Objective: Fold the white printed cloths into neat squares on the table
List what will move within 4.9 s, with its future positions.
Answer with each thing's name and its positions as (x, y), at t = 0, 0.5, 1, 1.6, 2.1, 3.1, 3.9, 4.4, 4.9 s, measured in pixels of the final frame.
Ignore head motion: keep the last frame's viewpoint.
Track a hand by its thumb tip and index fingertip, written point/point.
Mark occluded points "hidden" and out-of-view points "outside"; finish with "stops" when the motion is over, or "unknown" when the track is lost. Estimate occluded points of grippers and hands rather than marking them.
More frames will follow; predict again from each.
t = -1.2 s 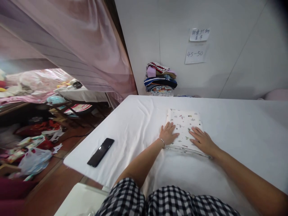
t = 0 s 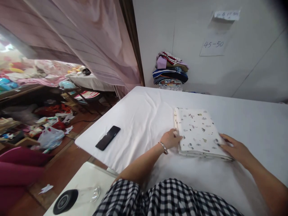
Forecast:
folded white printed cloth: (198, 131) (198, 130) (198, 130) (198, 130) (198, 131) (198, 131) (197, 131) (197, 132) (204, 132)
left hand: (182, 136)/(177, 130) (177, 124)/(177, 124) (176, 121)/(177, 124) (180, 117)/(178, 120) (177, 113)/(176, 116) (187, 115)/(185, 110) (181, 125)/(175, 118) (181, 124)/(173, 119) (185, 130)/(177, 120)
right hand: (222, 142)/(220, 134) (185, 136)/(183, 128) (179, 139)/(178, 130) (179, 141)/(177, 132) (180, 141)/(176, 134) (179, 141)/(173, 135) (215, 132)/(217, 126) (212, 128)/(215, 125) (220, 128)/(223, 122)

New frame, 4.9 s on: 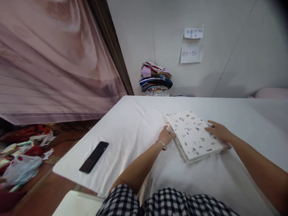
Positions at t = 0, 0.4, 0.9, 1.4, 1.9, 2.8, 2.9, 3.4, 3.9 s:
folded white printed cloth: (193, 134) (193, 132) (194, 132) (193, 132) (187, 133) stops
left hand: (175, 135)/(167, 126) (168, 127)/(165, 123) (169, 117)/(164, 115) (170, 119)/(166, 114) (160, 124)/(159, 127) (157, 126)/(156, 130) (157, 126)/(156, 129) (161, 128)/(162, 129) (164, 129)/(165, 132)
right hand: (206, 127)/(208, 121) (186, 157)/(181, 143) (185, 164)/(178, 153) (192, 161)/(180, 155) (197, 170)/(188, 160) (192, 163)/(187, 155) stops

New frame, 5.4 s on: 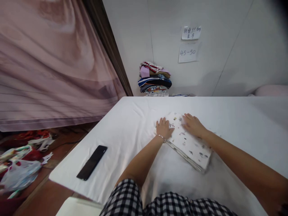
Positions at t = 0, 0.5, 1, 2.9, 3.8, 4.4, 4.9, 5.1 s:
folded white printed cloth: (187, 137) (186, 138) (186, 138) (185, 125) stops
left hand: (174, 128)/(170, 122) (173, 129)/(167, 122) (173, 129)/(167, 122) (167, 120)/(162, 122) (165, 121)/(163, 123) stops
right hand: (183, 124)/(182, 118) (173, 121)/(172, 115) (175, 129)/(173, 124) (203, 111)/(207, 109) (207, 121)/(209, 127) (206, 124)/(208, 127) (204, 120)/(206, 123) (205, 120)/(207, 120)

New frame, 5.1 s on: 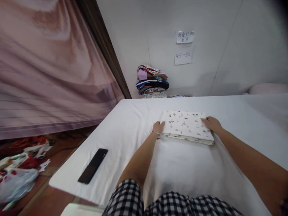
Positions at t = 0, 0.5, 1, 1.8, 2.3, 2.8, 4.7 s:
left hand: (164, 121)/(162, 124) (161, 124)/(162, 126) (165, 126)/(162, 133) (164, 127)/(163, 133) (163, 130)/(162, 135) (163, 130)/(162, 135) (167, 125)/(163, 124)
right hand: (202, 119)/(205, 120) (195, 130)/(194, 124) (191, 139)/(188, 129) (193, 142)/(190, 131) (192, 135)/(189, 127) (171, 122)/(172, 118) (205, 126)/(205, 124)

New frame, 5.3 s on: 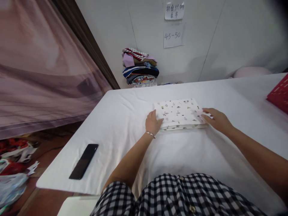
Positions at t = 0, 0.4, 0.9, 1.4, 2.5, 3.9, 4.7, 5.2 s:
left hand: (163, 120)/(158, 111) (174, 124)/(174, 123) (174, 129)/(174, 125) (174, 126)/(173, 124) (174, 130)/(174, 124) (174, 123)/(171, 120) (172, 120)/(168, 115) (170, 114)/(164, 108)
right hand: (202, 116)/(200, 111) (197, 123)/(192, 123) (197, 128)/(193, 125) (198, 124)/(193, 125) (200, 128)/(194, 124) (177, 132)/(173, 122) (187, 117)/(188, 113) (183, 108)/(185, 104)

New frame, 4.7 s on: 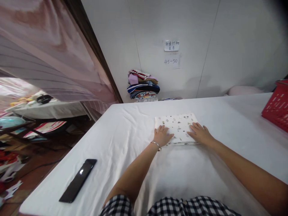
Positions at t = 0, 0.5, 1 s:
left hand: (173, 134)/(169, 129) (171, 128)/(165, 122) (159, 117)/(156, 120)
right hand: (188, 131)/(189, 128) (184, 123)/(185, 119) (184, 124)/(186, 119)

